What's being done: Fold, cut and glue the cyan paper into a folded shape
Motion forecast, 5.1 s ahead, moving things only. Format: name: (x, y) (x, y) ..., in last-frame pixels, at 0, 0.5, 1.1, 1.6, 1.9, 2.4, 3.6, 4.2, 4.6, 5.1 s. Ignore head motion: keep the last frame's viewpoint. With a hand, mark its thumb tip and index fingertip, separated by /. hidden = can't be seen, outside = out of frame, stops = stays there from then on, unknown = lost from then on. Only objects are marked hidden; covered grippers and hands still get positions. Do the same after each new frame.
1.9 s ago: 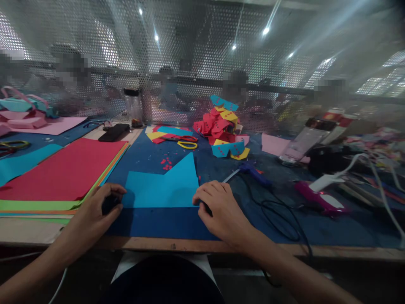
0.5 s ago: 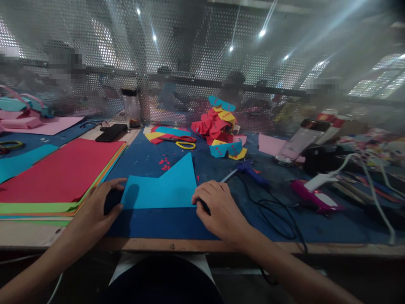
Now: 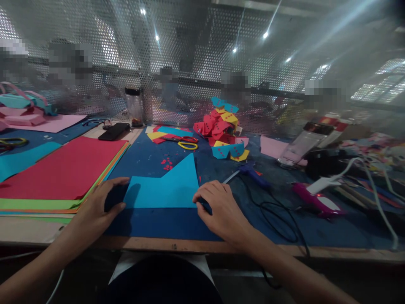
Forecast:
cyan paper sheet: (166, 190) (165, 190) (165, 188) (164, 188) (164, 188) (169, 190) (160, 161) (151, 186) (160, 192) (159, 195)
left hand: (125, 197)/(127, 180) (124, 197)/(127, 180) (143, 209)/(156, 208) (152, 215)/(163, 207) (147, 216)/(157, 210) (170, 173)/(172, 171) unknown
right hand: (201, 203)/(195, 204) (203, 204)/(195, 205) (186, 202)/(186, 203) (188, 202)/(185, 200) (192, 192)/(187, 180) (187, 189)/(186, 181) (193, 161)/(190, 161) (175, 154)/(179, 159) (183, 165)/(179, 164) (183, 166)/(180, 164)

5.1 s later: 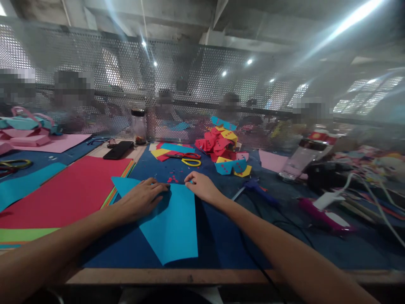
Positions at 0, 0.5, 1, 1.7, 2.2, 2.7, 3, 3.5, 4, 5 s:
cyan paper sheet: (166, 217) (165, 218) (167, 218) (164, 218) (168, 209) stops
left hand: (162, 196)/(169, 192) (161, 196)/(169, 192) (163, 201)/(170, 196) (163, 202)/(170, 196) (164, 201)/(171, 195) (165, 203)/(173, 196) (166, 204)/(172, 196) (166, 204)/(173, 196) (165, 203)/(173, 196) (165, 209)/(172, 198)
right hand: (189, 184)/(186, 183) (189, 189)/(184, 187) (189, 181)/(188, 179) (187, 186)/(182, 186) (190, 183)/(183, 184) (189, 187)/(183, 187) (190, 188)/(183, 189) (191, 189)/(183, 190) (189, 187)/(183, 187) (191, 198)/(184, 197)

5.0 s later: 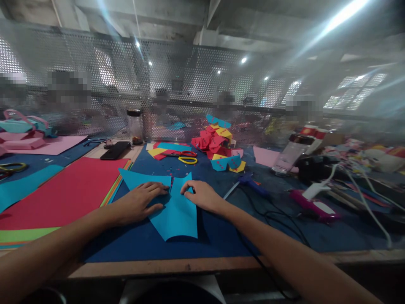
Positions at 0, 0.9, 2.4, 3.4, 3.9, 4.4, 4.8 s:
left hand: (163, 205)/(170, 195) (162, 211)/(171, 196) (162, 216)/(171, 198) (163, 217)/(171, 199) (164, 217)/(172, 198) (168, 225)/(172, 199) (169, 225)/(172, 199)
right hand: (188, 194)/(181, 194) (187, 198)/(180, 197) (186, 202)/(180, 199) (190, 211)/(182, 206) (192, 212)/(183, 207) (186, 221)/(179, 209) (192, 221)/(181, 215)

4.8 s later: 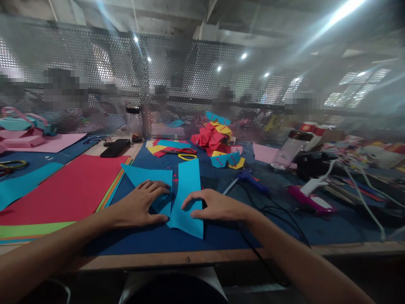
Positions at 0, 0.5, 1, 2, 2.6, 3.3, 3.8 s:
cyan paper sheet: (159, 200) (159, 199) (157, 188) (156, 181) (155, 179) (160, 189) (165, 181)
cyan paper strip: hidden hidden (193, 206) (186, 127) (161, 140) (175, 143) (175, 143)
left hand: (169, 220)/(172, 195) (169, 221)/(172, 195) (169, 221)/(172, 195) (172, 223)/(175, 194) (168, 203)/(171, 189) (138, 171)/(143, 165) (138, 163)/(142, 161)
right hand: (192, 216)/(181, 210) (196, 219)/(182, 213) (203, 216)/(188, 215) (168, 129)/(169, 130) (162, 142)/(162, 146) (170, 170)/(167, 168) (170, 158)/(171, 159)

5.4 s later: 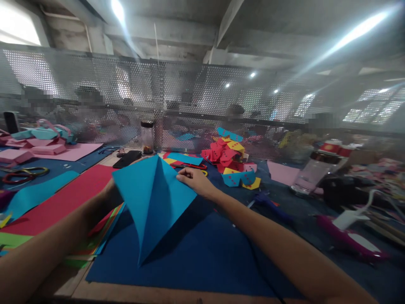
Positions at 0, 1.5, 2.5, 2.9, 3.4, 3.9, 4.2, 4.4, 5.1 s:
cyan paper sheet: (155, 198) (180, 175) (181, 194) (184, 183) (186, 177) (179, 175) (176, 174) (169, 164) (169, 167)
left hand: (145, 166)/(151, 163) (159, 187)/(161, 186) (159, 192)/(163, 190) (152, 175)/(158, 176) (151, 182)/(155, 171) (148, 172)/(147, 173) (145, 167)/(145, 173) (142, 166)/(142, 173) (141, 169)/(140, 169)
right hand: (176, 176)/(176, 178) (187, 163)/(186, 163) (197, 155)/(194, 151) (204, 150)/(203, 151) (210, 150)/(208, 149) (209, 151)/(205, 148) (207, 150)/(204, 150) (206, 150)/(204, 154) (206, 152)/(206, 159)

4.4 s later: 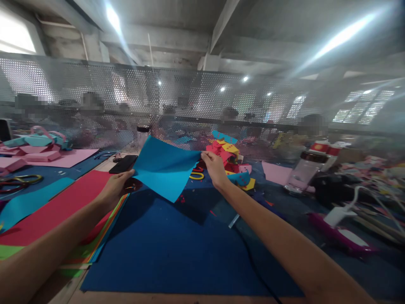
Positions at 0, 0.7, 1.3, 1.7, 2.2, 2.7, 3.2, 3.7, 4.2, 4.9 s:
cyan paper sheet: (165, 167) (165, 170) (169, 179) (165, 179) (163, 168) (162, 163) (165, 176) (169, 180) (169, 178) (173, 189)
right hand: (200, 152)/(199, 157) (200, 155)/(201, 161) (201, 161)/(197, 157) (199, 162)/(194, 159) (196, 157)/(195, 161) (196, 157)/(195, 161) (198, 162)/(194, 158) (198, 160)/(197, 160) (201, 157)/(199, 154) (210, 171)/(207, 167)

